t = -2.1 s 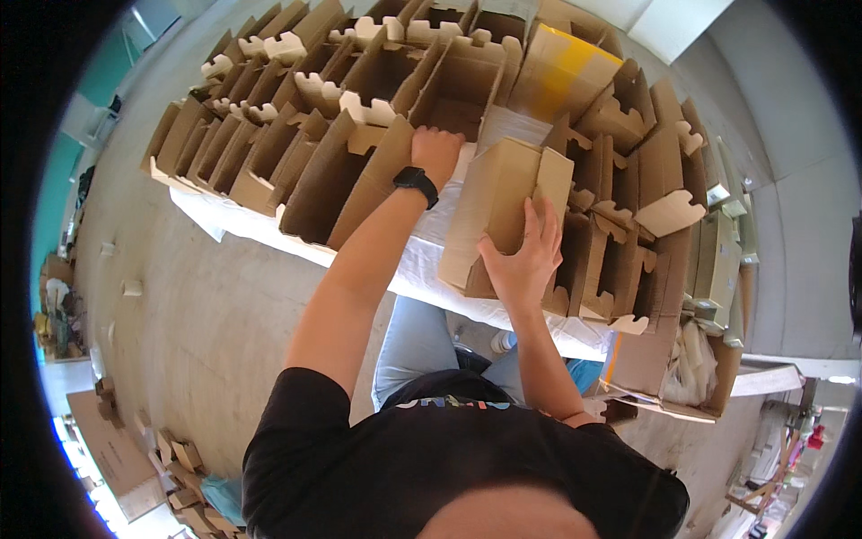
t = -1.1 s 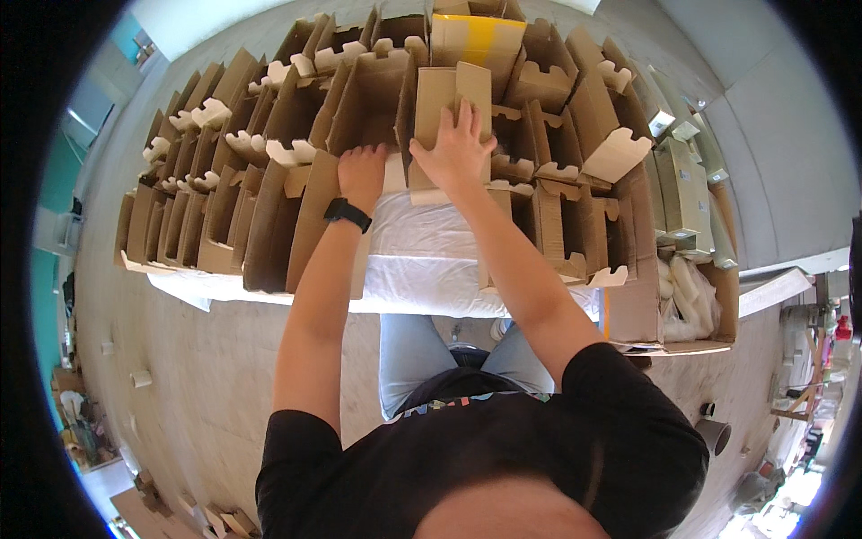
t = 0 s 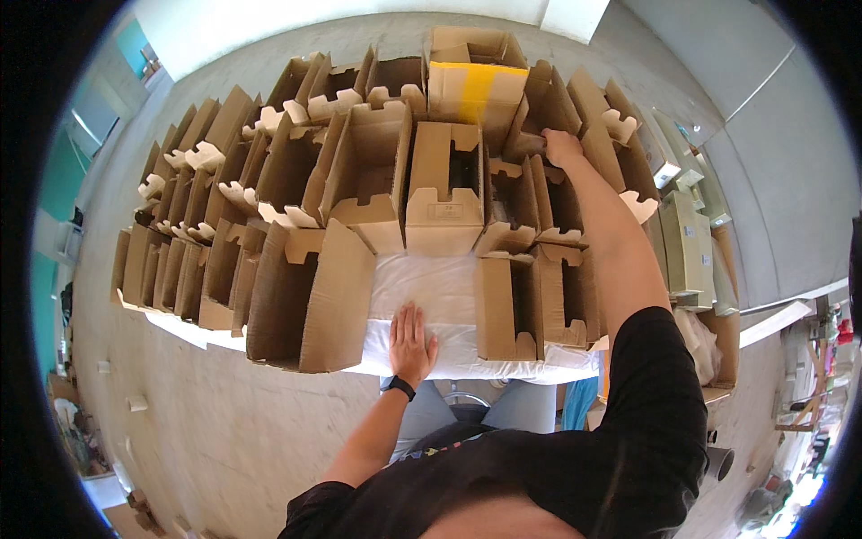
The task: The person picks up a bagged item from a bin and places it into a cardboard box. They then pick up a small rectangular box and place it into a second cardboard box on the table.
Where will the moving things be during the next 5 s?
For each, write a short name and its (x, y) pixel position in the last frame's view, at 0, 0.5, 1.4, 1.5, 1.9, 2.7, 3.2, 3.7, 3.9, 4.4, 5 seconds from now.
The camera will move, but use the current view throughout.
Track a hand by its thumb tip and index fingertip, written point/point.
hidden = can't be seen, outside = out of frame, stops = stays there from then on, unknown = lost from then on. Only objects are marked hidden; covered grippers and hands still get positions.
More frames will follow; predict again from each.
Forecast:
plain brown cardboard box with tabbed flaps: (543, 110) (559, 82) (415, 343) (427, 359) (426, 328) (417, 327) stops
left hand: (433, 337)/(419, 310) (437, 335)/(423, 308) (412, 410)/(404, 395) (407, 426)/(404, 414) (403, 498)/(399, 475) outside outside outside unknown
right hand: (551, 143)/(544, 136) (560, 123)/(560, 124) (493, 436)/(480, 428) (483, 440)/(468, 434) (451, 402)/(435, 388) (461, 438)/(448, 431) (510, 453)/(502, 455) outside outside outside (539, 434)/(523, 428)

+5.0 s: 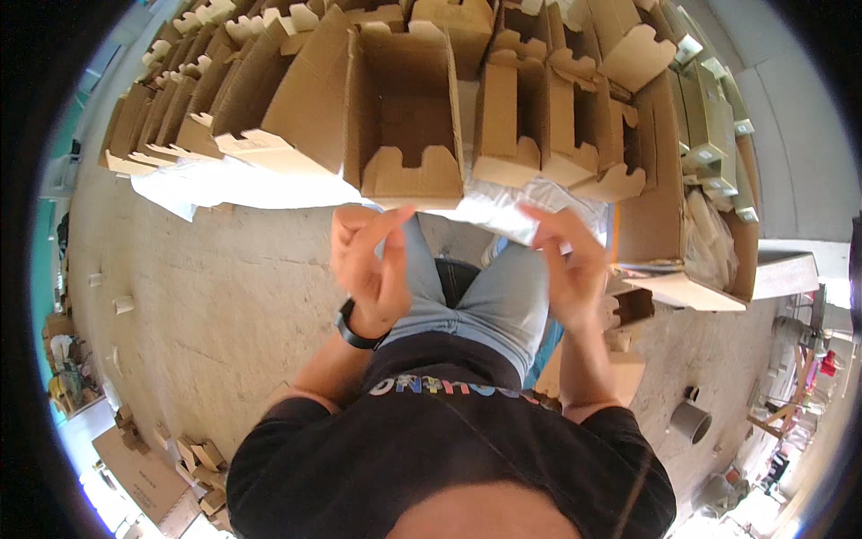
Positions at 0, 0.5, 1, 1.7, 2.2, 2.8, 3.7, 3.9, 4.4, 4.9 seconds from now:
plain brown cardboard box with tabbed flaps: (403, 117) (403, 117) (414, 117) (420, 117) (416, 126) (398, 127) (399, 123) (387, 128) (411, 134) (398, 138)
slim gold product box: hidden hidden hidden hidden hidden (730, 158) (741, 169) (732, 158) (775, 153) (432, 134)
left hand: (397, 236)/(407, 213) (390, 205)/(383, 178) (369, 180)/(347, 152) (359, 181)/(350, 155) (371, 197)/(343, 157) (380, 200)/(346, 154) (382, 201)/(351, 152) (377, 200)/(343, 152) (389, 204)/(353, 155) (395, 201)/(358, 151)
right hand: (542, 239)/(523, 210) (440, 232)/(418, 201) (486, 195)/(496, 152) (464, 202)/(468, 168) (465, 217)/(457, 219) (729, 161)/(750, 161) (730, 188)/(749, 189) (726, 176)/(749, 185) (793, 200)/(781, 176) (485, 181)/(483, 126)

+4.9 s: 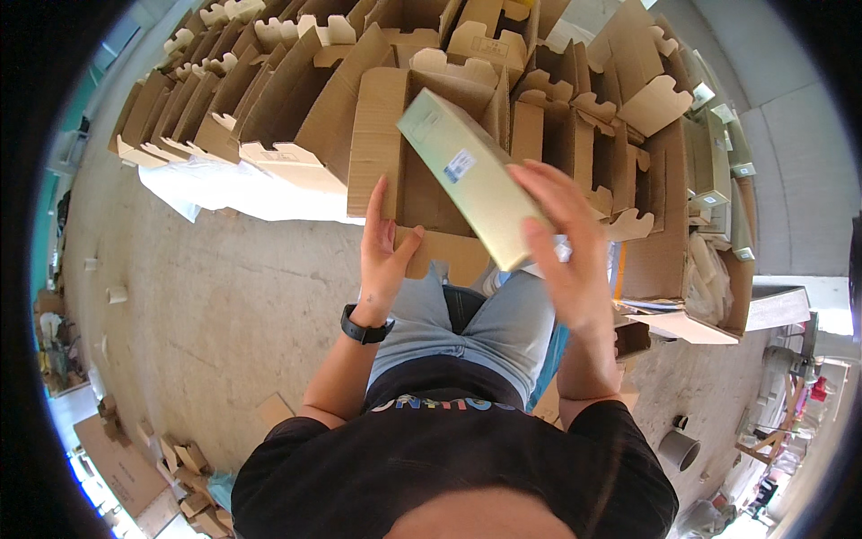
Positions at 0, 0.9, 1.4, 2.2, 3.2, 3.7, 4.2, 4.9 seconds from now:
plain brown cardboard box with tabbed flaps: (424, 168) (431, 156) (448, 159) (447, 162) (451, 155) (452, 150) (472, 153) (446, 158)
slim gold product box: (471, 175) (444, 159) (454, 175) stops
left hand: (419, 232)/(385, 178) (418, 231)/(383, 184) (419, 228)/(385, 180) (419, 231)/(385, 182) (364, 233)/(343, 184) (356, 192)/(366, 155) (404, 201)/(428, 173) (386, 200)/(412, 186)
right hand: (522, 228)/(523, 175) (431, 195)/(464, 155) (498, 118)/(512, 75) (485, 123)/(480, 95) (479, 134)/(474, 110) (462, 147)/(474, 110) (464, 170)/(478, 111) (495, 243)/(488, 228)

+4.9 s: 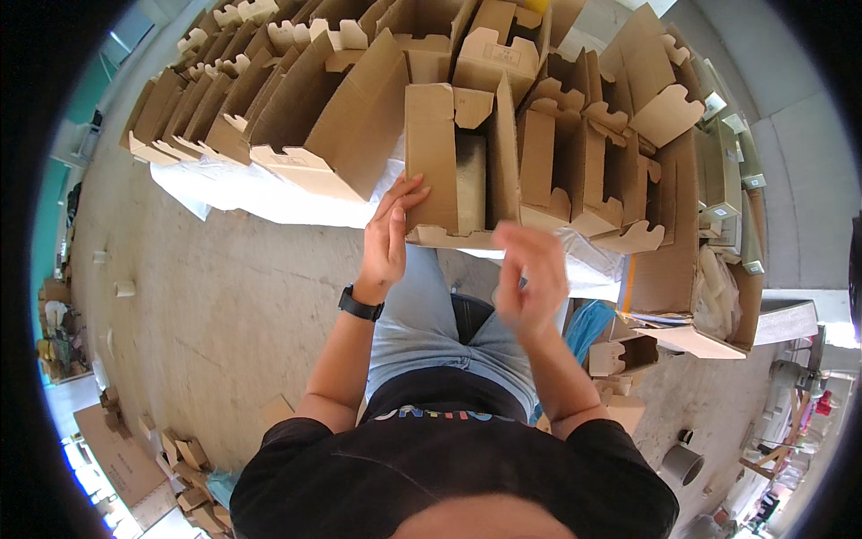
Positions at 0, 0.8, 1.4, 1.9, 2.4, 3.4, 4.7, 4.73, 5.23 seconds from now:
plain brown cardboard box with tabbed flaps: (458, 164) (460, 166) (452, 160) (452, 154) (481, 161) outside (599, 48) (607, 52) (602, 33)
left hand: (397, 205)/(424, 192) (427, 218)/(428, 187) (421, 219)/(406, 178) (384, 228)/(396, 207) (384, 205)/(392, 193) (429, 200)/(431, 181) stops
right hand: (504, 252)/(498, 236) (460, 275)/(460, 241) (430, 256)/(465, 222) (410, 218)/(446, 168) (483, 244)/(511, 175) outside (599, 31)/(610, 28) (602, 36)/(612, 33) outside

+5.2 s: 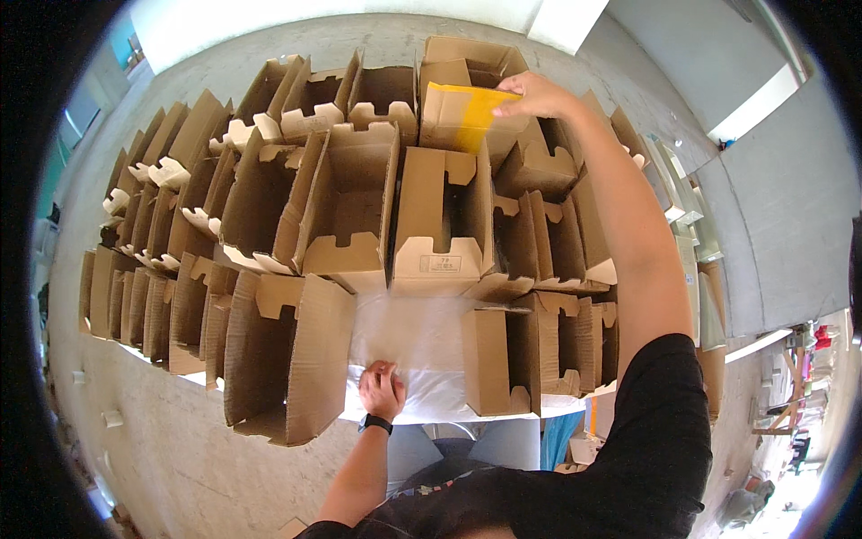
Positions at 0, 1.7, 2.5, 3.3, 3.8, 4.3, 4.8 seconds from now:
large cardboard box with yellow tape: (470, 101) (536, 401) (419, 403) (420, 392) (418, 396) (395, 383) (398, 392)
left hand: (395, 381)/(392, 364) outside/(403, 497) (356, 447)/(346, 424) (408, 474)/(382, 451) (407, 464)/(337, 436) (378, 450)/(318, 435) (374, 452)/(315, 426)

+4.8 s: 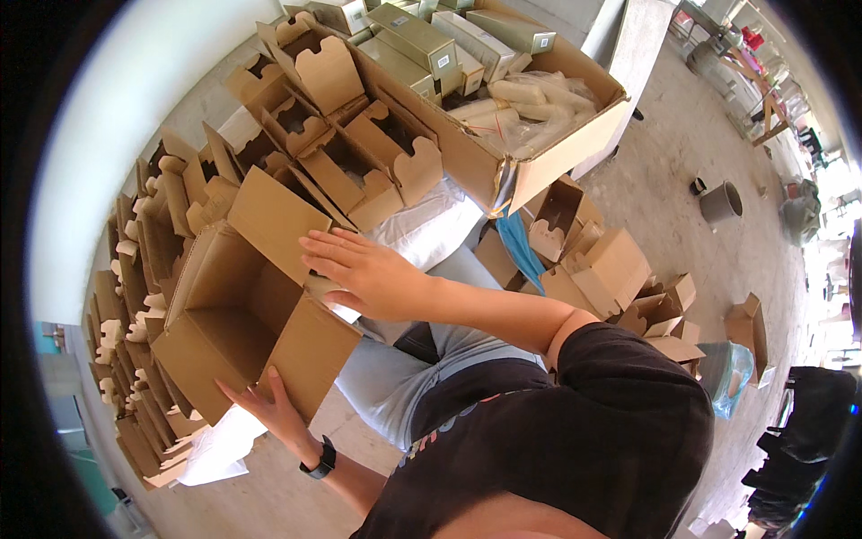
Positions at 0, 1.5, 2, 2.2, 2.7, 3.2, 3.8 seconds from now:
slim gold product box: (412, 40) (449, 15) outside outside (408, 0) (432, 15) (397, 47)
right hand: (331, 300)/(310, 259) (471, 28)/(488, 36) (454, 38)/(478, 15) (449, 38)/(469, 9) (444, 38)/(466, 13) (449, 41)/(482, 38) (419, 57)/(444, 41)

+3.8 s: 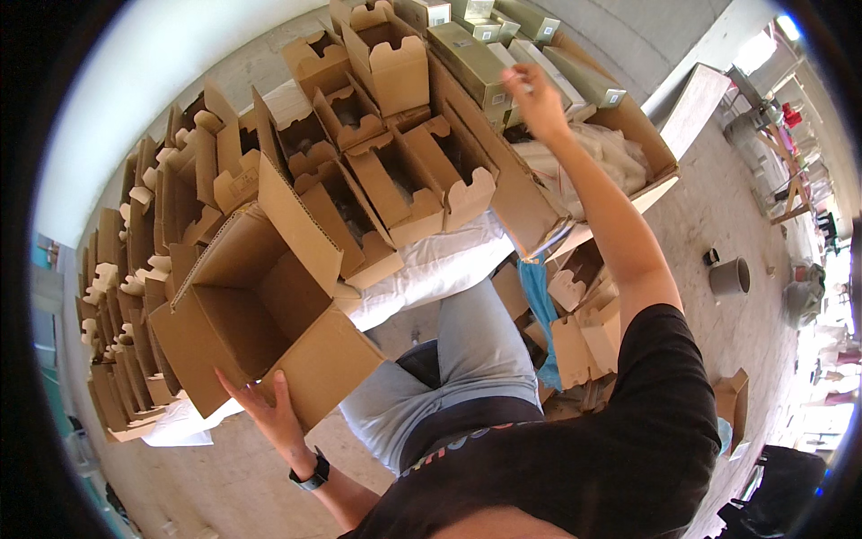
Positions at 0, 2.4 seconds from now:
large cardboard box with yellow tape: (261, 299) (259, 244)

